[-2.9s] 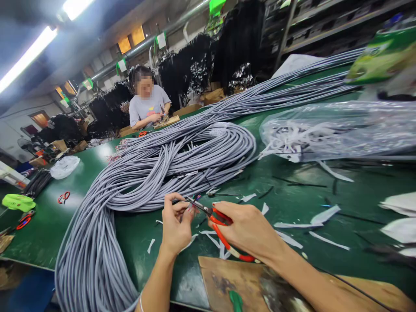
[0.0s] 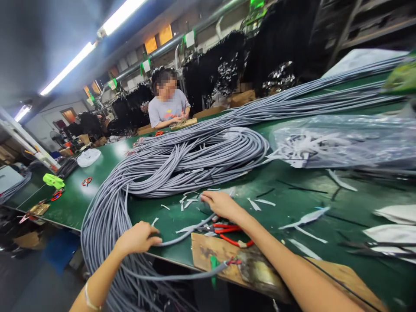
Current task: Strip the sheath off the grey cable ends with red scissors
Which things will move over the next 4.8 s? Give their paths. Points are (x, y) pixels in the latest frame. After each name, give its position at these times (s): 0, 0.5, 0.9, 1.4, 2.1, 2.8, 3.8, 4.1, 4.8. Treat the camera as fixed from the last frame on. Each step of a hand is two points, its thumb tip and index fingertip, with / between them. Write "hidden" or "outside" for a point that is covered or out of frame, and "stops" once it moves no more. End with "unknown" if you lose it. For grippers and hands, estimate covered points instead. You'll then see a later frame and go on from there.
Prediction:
grey cable: (198, 225) (230, 197) (211, 189) (204, 187) (204, 185) (209, 189) (199, 186) (199, 187) (193, 184)
thin black sleeve tube: (232, 194) (244, 181) (243, 183) (224, 190) (226, 193) (227, 193) (220, 191) (219, 191) (223, 191)
left hand: (157, 241)/(160, 240) (227, 204)/(227, 199) (207, 193)/(214, 193) (204, 188)/(213, 185) (206, 183)/(215, 187) (207, 191)/(215, 189) (202, 185)/(206, 183) (201, 187)/(205, 185) (198, 182)/(207, 187)
right hand: (202, 196)/(200, 203) (238, 179)/(233, 178) (212, 174)/(217, 186) (208, 180)/(209, 185) (211, 185)/(210, 197) (214, 184)/(209, 191) (213, 184)/(210, 189) stops

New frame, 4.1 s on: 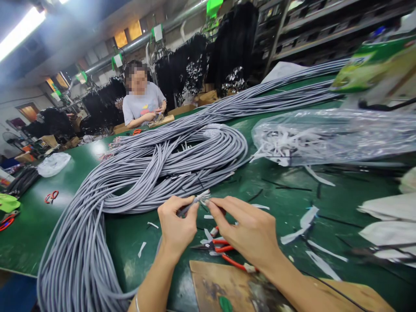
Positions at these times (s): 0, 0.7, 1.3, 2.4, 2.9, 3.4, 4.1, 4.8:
grey cable: (194, 203) (186, 199) (197, 199) (205, 208) (210, 218) (203, 205) (205, 214) (208, 207)
thin black sleeve tube: (220, 209) (225, 208) (228, 205) hidden (233, 204) (229, 200) (238, 195) (234, 200)
left hand: (195, 202)/(200, 199) (192, 196)/(202, 201) (200, 203)/(203, 201) (207, 208)/(215, 211) (219, 213)/(210, 224) (204, 200)/(193, 196) (215, 213)/(219, 207) (219, 208)/(210, 209)

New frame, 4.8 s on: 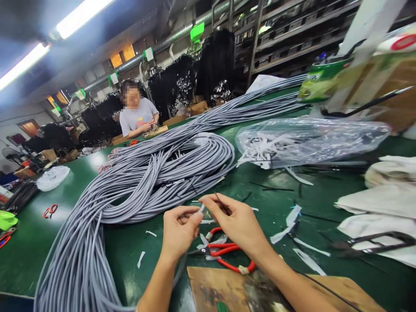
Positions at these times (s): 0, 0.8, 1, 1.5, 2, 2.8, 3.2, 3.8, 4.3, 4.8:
grey cable: (200, 211) (188, 210) (189, 209) (195, 212) (179, 206) (203, 213) (197, 213) (196, 212) (195, 212) (182, 206)
thin black sleeve tube: (221, 203) (222, 207) (222, 209) (223, 211) hidden hidden hidden hidden (221, 214) (225, 211)
left hand: (207, 211)/(202, 214) (194, 212)/(197, 200) (194, 213)/(198, 200) (199, 215)/(202, 208) (186, 206)/(187, 200) (207, 212)/(207, 226) (202, 211)/(200, 222) (200, 211)/(204, 222) (195, 213)/(205, 214) (185, 202)/(195, 202)
right hand: (201, 198)/(202, 207) (205, 201)/(205, 207) (206, 201)/(207, 207) (203, 206)/(206, 213) (204, 211)/(209, 219) (206, 203)/(205, 208) (196, 209)/(200, 214) (201, 202)/(200, 206) (196, 208)/(213, 225) (196, 201)/(196, 215)

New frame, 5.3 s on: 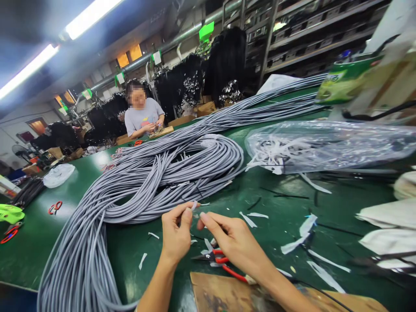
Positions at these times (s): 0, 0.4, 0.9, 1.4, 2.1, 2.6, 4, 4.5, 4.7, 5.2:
red-handled scissors: (221, 257) (221, 257) (221, 257) (221, 257) (221, 257) (221, 257) (225, 254) (216, 228) (217, 218) (219, 235)
grey cable: (189, 210) (202, 217) (192, 209) (198, 213) (199, 219) (206, 221) (177, 195) (173, 199) (170, 206) (185, 218)
thin black sleeve tube: (236, 214) (239, 212) hidden hidden (221, 222) (232, 201) hidden hidden hidden hidden
left hand: (190, 206)/(200, 205) (206, 218)/(216, 219) (200, 209)/(203, 205) (203, 212)/(208, 212) (203, 218)/(210, 221) (212, 223)/(219, 224) (188, 198)/(177, 192) (180, 201)/(182, 192) (177, 206)/(187, 215) (180, 222)/(200, 236)
right hand: (198, 214)/(201, 235) (219, 200)/(214, 207) (209, 205)/(207, 218) (210, 208)/(201, 206) (203, 216)/(212, 226) (216, 198)/(222, 210) (228, 236)/(214, 230) (216, 229)/(211, 230) (202, 217)/(206, 214) (196, 224)/(206, 228)

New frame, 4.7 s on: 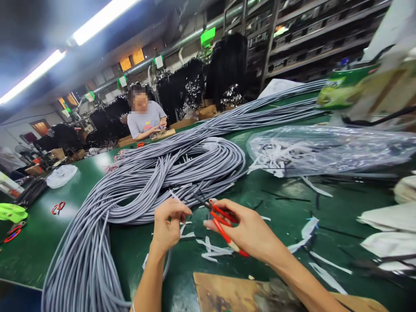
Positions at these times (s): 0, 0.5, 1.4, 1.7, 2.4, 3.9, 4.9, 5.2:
red-handled scissors: (220, 219) (222, 235) (218, 232) (220, 233) (221, 236) (245, 228) (239, 225) (238, 226)
grey cable: (174, 206) (188, 219) (185, 213) (187, 213) (188, 220) (194, 217) (197, 224) (196, 216)
left hand: (181, 207)/(191, 215) (184, 222)/(204, 236) (191, 211)/(189, 203) (192, 213)/(195, 217) (195, 219)/(199, 232) (202, 215)/(204, 211) (212, 214)/(207, 208) (201, 208)/(206, 214)
right hand: (205, 218)/(209, 215) (199, 224)/(210, 228) (194, 223)/(226, 236) (199, 226)/(213, 234) (200, 231)/(212, 237) (209, 215)/(225, 218) (209, 210)/(223, 218) (205, 214)/(219, 219)

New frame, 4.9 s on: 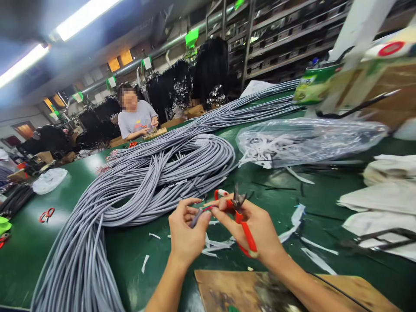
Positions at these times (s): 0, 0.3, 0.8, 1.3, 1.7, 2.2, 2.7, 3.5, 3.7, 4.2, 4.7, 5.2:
red-handled scissors: (239, 218) (239, 219) (255, 224) (229, 222) (221, 231) (222, 232) (255, 219) (280, 225) stops
grey cable: (195, 220) (194, 212) (197, 215) (188, 218) (184, 213) (183, 213) (241, 307) outside outside outside outside hidden
grey cable: hidden hidden hidden hidden hidden hidden hidden (142, 197) (148, 189) (158, 203) (166, 198) (185, 199)
thin black sleeve tube: hidden hidden hidden hidden hidden hidden hidden (197, 201) (197, 201) (201, 196) (189, 242) (218, 205)
left hand: (211, 209)/(205, 203) (200, 203)/(204, 209) (205, 214)/(197, 208) (195, 215)/(193, 213) (188, 214)/(199, 225) (194, 209)/(185, 204) (241, 282)/(245, 296) (145, 202)/(145, 200) (151, 195)/(147, 189) (160, 211)/(154, 230) (166, 206)/(170, 203) (182, 197)/(192, 198)
right hand: (208, 205)/(222, 212) (204, 209)/(218, 214) (208, 210)/(220, 213) (199, 212)/(209, 218) (198, 217)/(208, 224) (206, 215)/(217, 233) (247, 208)/(247, 211) (201, 213)/(199, 205) (200, 215)/(198, 207) (193, 197)/(190, 196) (191, 244)/(177, 248) (198, 205)/(195, 197)

